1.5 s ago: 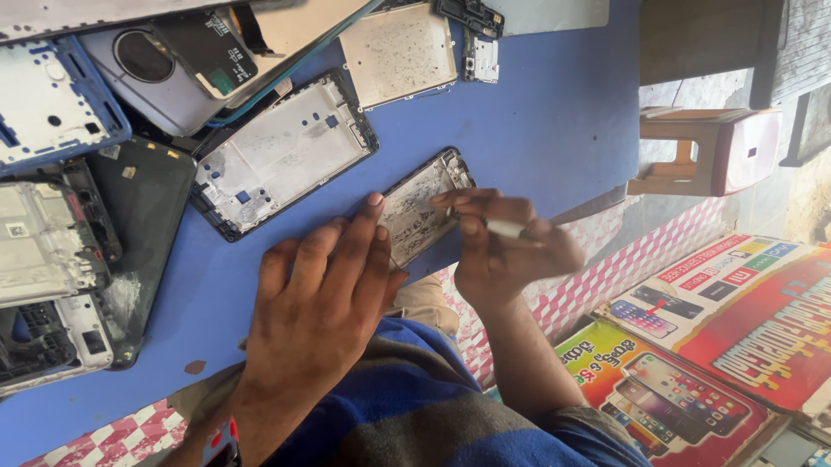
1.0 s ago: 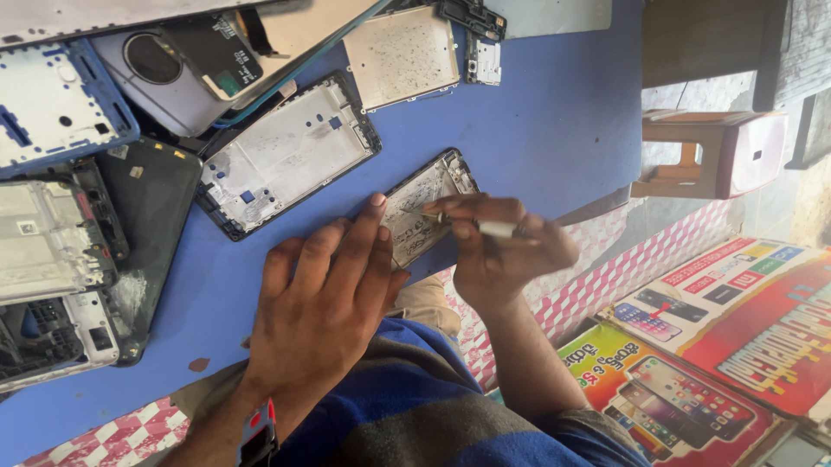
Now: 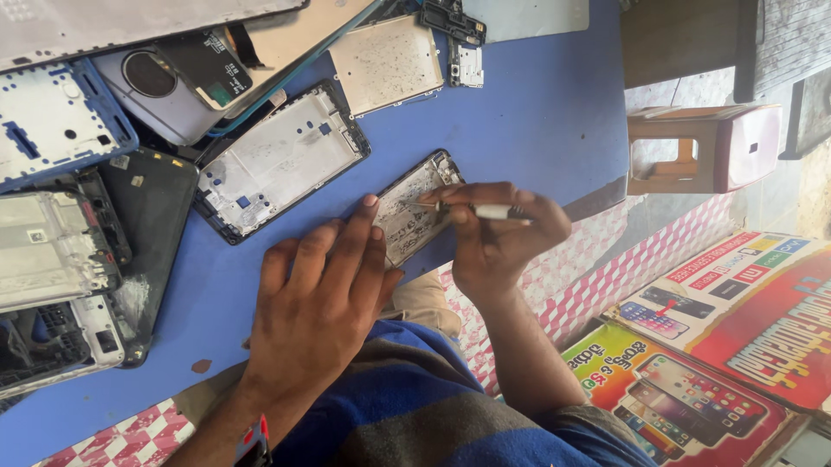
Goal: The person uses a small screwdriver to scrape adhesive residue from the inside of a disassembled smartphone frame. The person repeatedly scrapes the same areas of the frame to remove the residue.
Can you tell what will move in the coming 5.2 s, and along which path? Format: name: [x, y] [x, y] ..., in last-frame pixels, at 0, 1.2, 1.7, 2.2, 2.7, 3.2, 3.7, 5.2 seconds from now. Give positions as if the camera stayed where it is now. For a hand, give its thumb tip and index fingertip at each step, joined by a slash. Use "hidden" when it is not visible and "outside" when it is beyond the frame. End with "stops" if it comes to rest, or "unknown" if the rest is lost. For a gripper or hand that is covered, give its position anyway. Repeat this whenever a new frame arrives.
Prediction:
small smartphone frame with adhesive residue: [397, 218] [396, 214] [396, 212] [396, 213] [396, 214] [390, 219] [389, 220] [405, 235]
small white-handled screwdriver: [483, 210] [480, 216] [503, 212] [494, 219] [451, 243] [480, 219] [461, 235] [593, 230]
left hand: [395, 276]/[371, 235] [395, 273]/[371, 232] [394, 271]/[368, 234] [395, 273]/[370, 231] [395, 272]/[364, 198] [393, 273]/[360, 198] [393, 277]/[360, 198] [389, 276]/[383, 201]
right hand: [456, 208]/[512, 196] [464, 206]/[518, 202] [467, 208]/[516, 212] [466, 214]/[522, 214] [438, 211]/[439, 211] [449, 207]/[498, 200] [438, 224]/[495, 220] [581, 217]/[631, 223]

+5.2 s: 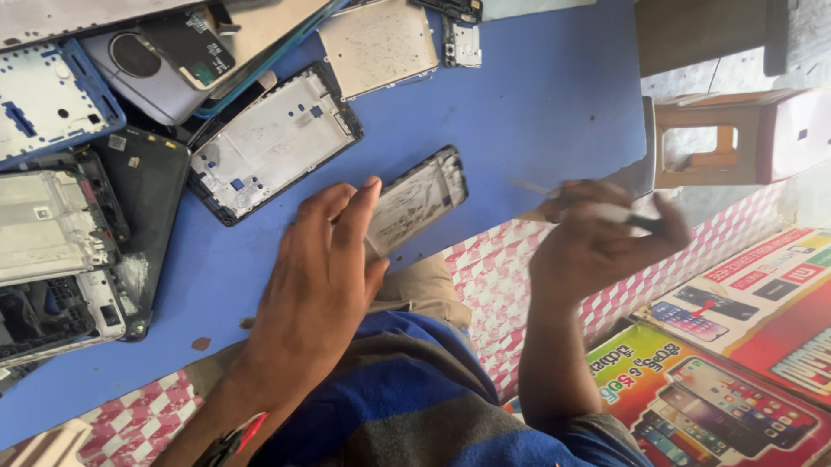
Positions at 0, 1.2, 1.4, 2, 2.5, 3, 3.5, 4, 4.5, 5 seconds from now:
small smartphone frame with adhesive residue: [395, 215] [348, 201] [330, 198] [330, 225] [335, 225] [260, 273] [409, 230] [441, 209] [438, 197] [434, 193]
small white-handled screwdriver: [600, 210] [671, 205] [671, 202] [704, 207] [679, 217] [777, 235] [674, 219] [538, 246] [496, 269] [495, 273]
left hand: [383, 258]/[369, 180] [345, 250]/[315, 264] [330, 240]/[300, 245] [329, 271]/[309, 262] [317, 269]/[288, 262] [226, 296]/[222, 280] [369, 256]/[355, 234] [419, 214]/[408, 189] [447, 243]/[408, 180] [438, 240]/[406, 175]
right hand: [586, 196]/[642, 202] [687, 210]/[718, 207] [690, 207]/[709, 199] [729, 219]/[756, 208] [680, 214]/[734, 216] [815, 260]/[814, 228] [665, 211]/[726, 203] [516, 242]/[559, 220] [469, 257]/[471, 236] [486, 248]/[474, 235]

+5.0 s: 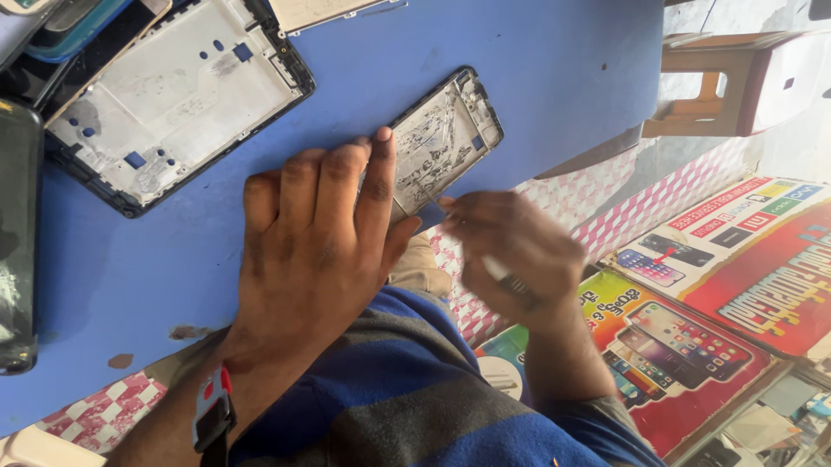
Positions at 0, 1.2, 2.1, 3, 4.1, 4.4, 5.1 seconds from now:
small white-handled screwdriver: [486, 258] [502, 234] [520, 218] [501, 234] [487, 240] [497, 231] [491, 238]
right hand: [475, 226]/[462, 212] [488, 225]/[472, 215] [498, 196]/[491, 211] [477, 214]/[471, 226] [486, 208]/[473, 222] [477, 206]/[468, 221] [474, 204]/[470, 219]

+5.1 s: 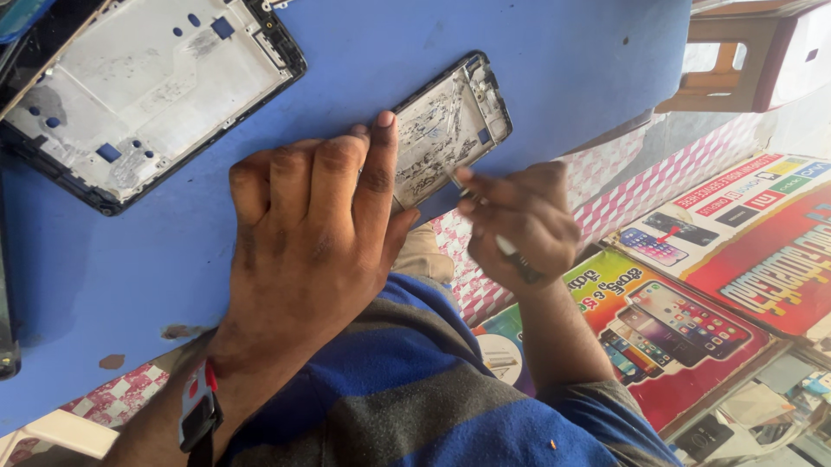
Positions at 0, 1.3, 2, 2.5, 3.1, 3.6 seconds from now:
small white-handled screwdriver: [493, 231] [492, 236] [469, 260] [460, 268] [466, 268] [478, 262]
right hand: [477, 194]/[472, 211] [480, 221]/[464, 227] [453, 234]/[442, 249] [461, 242]/[446, 254] [460, 238]/[448, 240] [479, 231]/[470, 248]

